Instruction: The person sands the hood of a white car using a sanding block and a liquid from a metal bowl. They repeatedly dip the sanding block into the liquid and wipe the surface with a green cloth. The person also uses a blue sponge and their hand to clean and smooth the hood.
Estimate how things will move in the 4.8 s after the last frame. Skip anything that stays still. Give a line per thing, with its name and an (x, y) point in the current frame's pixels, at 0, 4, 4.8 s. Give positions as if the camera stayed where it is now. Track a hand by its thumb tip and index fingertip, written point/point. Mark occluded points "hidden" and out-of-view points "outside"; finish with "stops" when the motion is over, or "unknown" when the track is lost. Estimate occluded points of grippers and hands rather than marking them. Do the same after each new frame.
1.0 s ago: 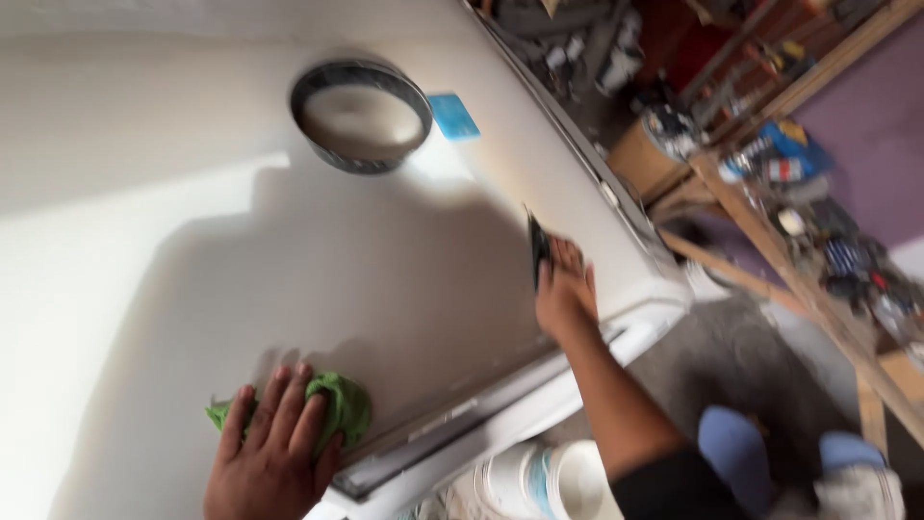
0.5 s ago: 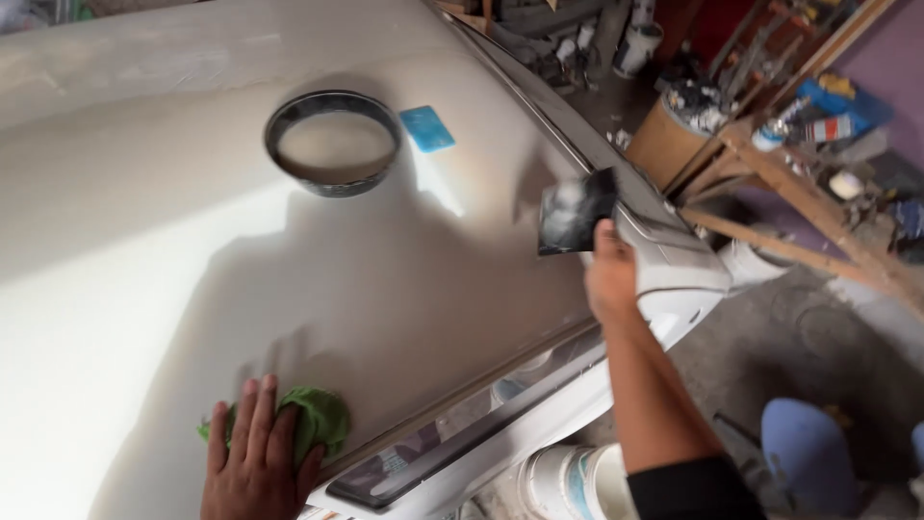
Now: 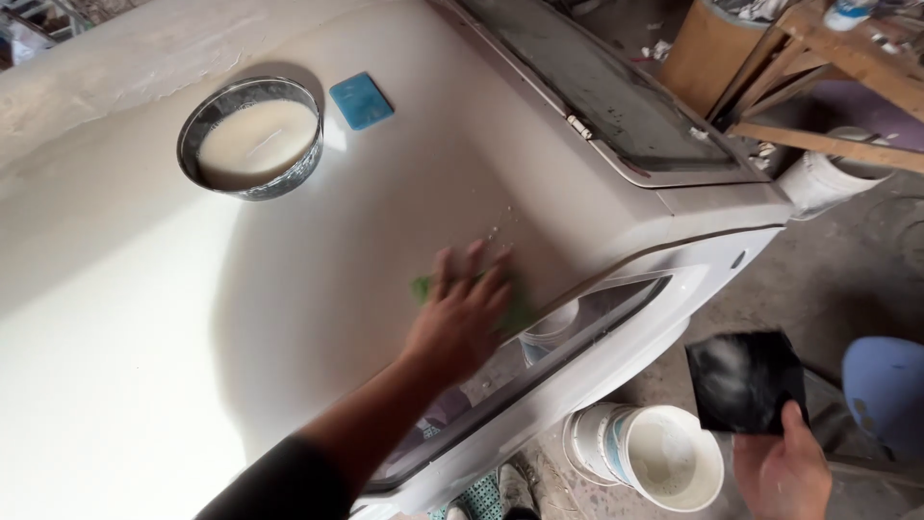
green cloth: (471, 298) (112, 421) (136, 433)
black and brown sandpaper sheet: (745, 381) (710, 481) (465, 246)
left hand: (501, 335)/(501, 278) (138, 428)/(98, 445) (164, 444)/(124, 445)
right hand: (797, 404)/(770, 365) (770, 495)/(727, 475) (444, 273)/(454, 238)

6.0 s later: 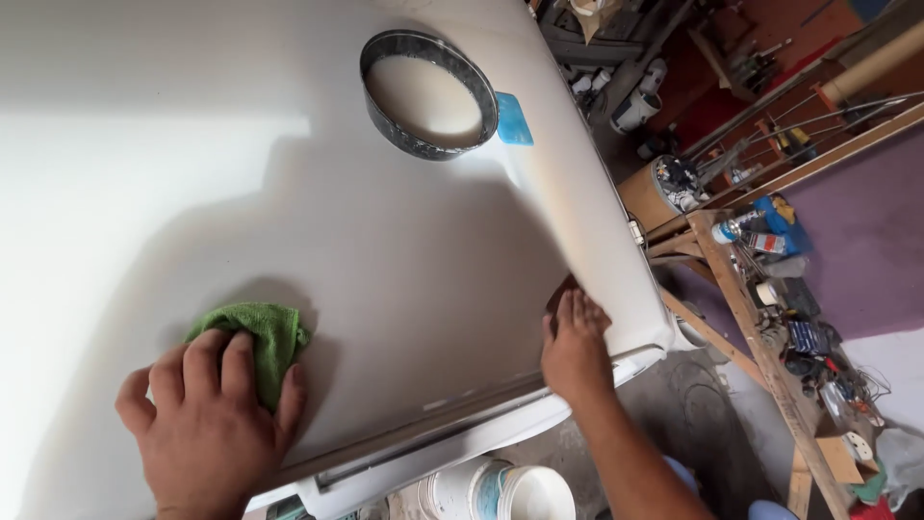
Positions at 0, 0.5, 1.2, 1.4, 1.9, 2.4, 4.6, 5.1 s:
green cloth: (254, 344) (247, 348) (249, 334) (248, 343) (262, 340) (438, 368) (580, 238) (526, 284)
black and brown sandpaper sheet: (572, 300) (574, 295) (575, 277) (569, 308) (585, 277) (605, 279) hidden hidden
left hand: (291, 366)/(238, 331) (284, 366)/(229, 341) (289, 362)/(234, 340) (287, 360)/(232, 340) (290, 367)/(230, 340) (439, 431)/(430, 361) (592, 281)/(580, 247) (523, 341)/(535, 312)
right hand: (552, 294)/(576, 269) (552, 298)/(576, 275) (551, 295)/(573, 268) (545, 302)/(567, 278) (561, 298)/(578, 272) (573, 303)/(585, 268) unknown

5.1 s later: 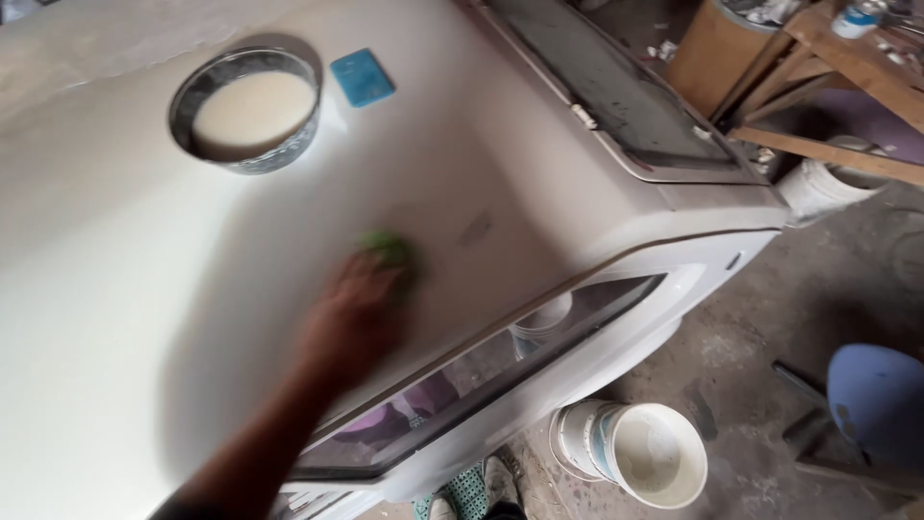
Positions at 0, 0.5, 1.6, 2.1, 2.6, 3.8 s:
green cloth: (385, 260) (543, 224) (93, 413) (110, 413) (113, 412) (517, 215)
black and brown sandpaper sheet: hidden (721, 452) (437, 213) (469, 179) (462, 267) (764, 430)
left hand: (404, 319)/(411, 283) (526, 280)/(530, 246) (129, 447)/(96, 406) (151, 456)/(117, 407) (153, 442)/(127, 411) (541, 259)/(554, 206)

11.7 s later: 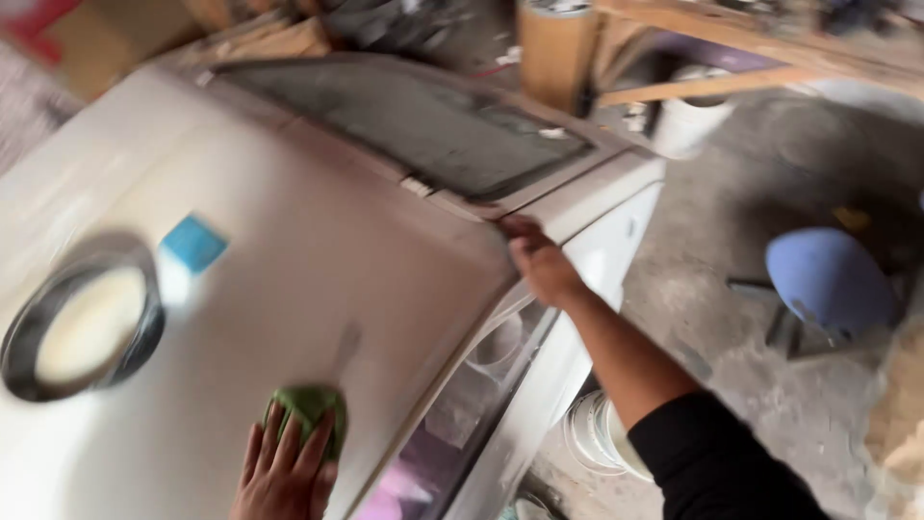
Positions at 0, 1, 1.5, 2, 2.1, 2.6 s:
green cloth: hidden (498, 220) (409, 222) (507, 224) (507, 255) (255, 403)
black and brown sandpaper sheet: (515, 231) hidden hidden (714, 502) (669, 400) (479, 207)

